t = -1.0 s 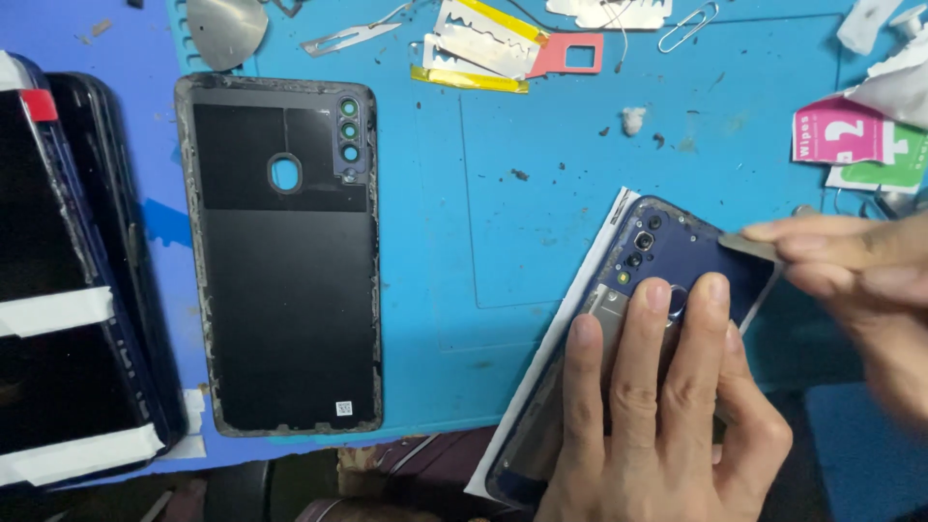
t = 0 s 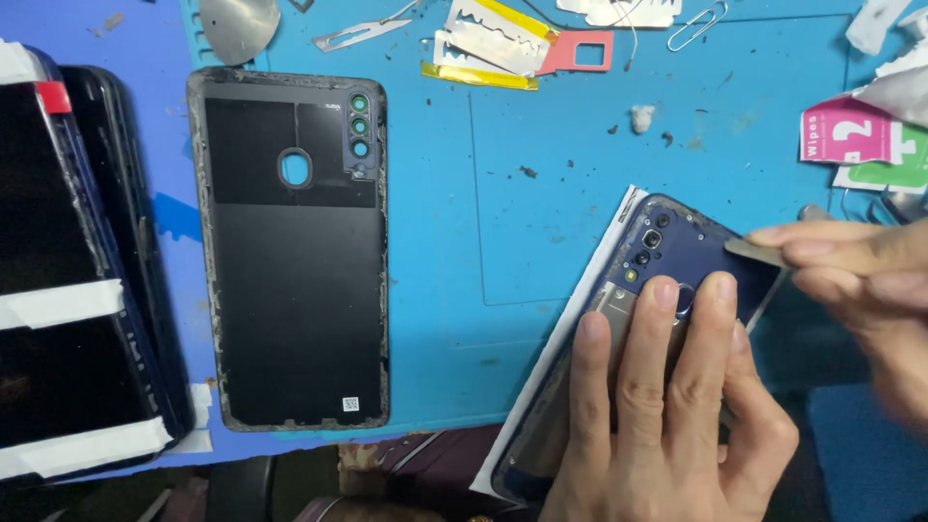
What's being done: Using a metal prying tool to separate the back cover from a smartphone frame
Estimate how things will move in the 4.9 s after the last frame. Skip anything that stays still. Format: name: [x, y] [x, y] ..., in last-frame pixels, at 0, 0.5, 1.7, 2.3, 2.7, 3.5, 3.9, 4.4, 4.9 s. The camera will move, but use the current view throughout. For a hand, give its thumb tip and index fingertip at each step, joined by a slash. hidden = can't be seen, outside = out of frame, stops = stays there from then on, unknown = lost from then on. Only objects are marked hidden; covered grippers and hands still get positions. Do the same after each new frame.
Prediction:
metal prying tool: [757, 252] [762, 255] [742, 239] [708, 224] [732, 239] [714, 224] [723, 226] [748, 239] [742, 236]
left hand: [733, 344]/[729, 311] [741, 339]/[736, 339] [737, 343]/[734, 336] [735, 345]/[732, 330] [741, 340]/[735, 325] [738, 351]/[734, 310] [746, 353]/[738, 347] [753, 353]/[736, 368] [755, 362]/[736, 371]
right hand: [814, 268]/[812, 285] [811, 264]/[802, 265] [790, 254]/[783, 264] [763, 252]/[745, 222] [772, 259]/[755, 227] [781, 285]/[751, 243] [772, 266]/[759, 233] [782, 279]/[764, 240] [768, 258]/[755, 234]

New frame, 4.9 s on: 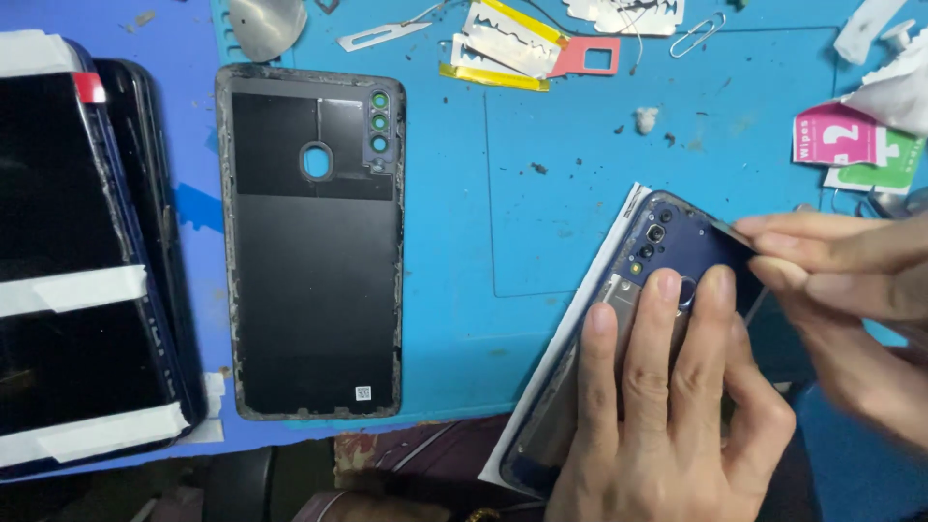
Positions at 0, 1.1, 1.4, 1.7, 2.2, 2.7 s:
metal prying tool: [735, 236] [761, 244] [748, 238] [698, 211] stops
right hand: [760, 256]/[748, 234] [794, 272]/[784, 254] [788, 261]/[770, 252] [753, 273]/[733, 231] [752, 259]/[731, 221] [757, 251]/[737, 210]

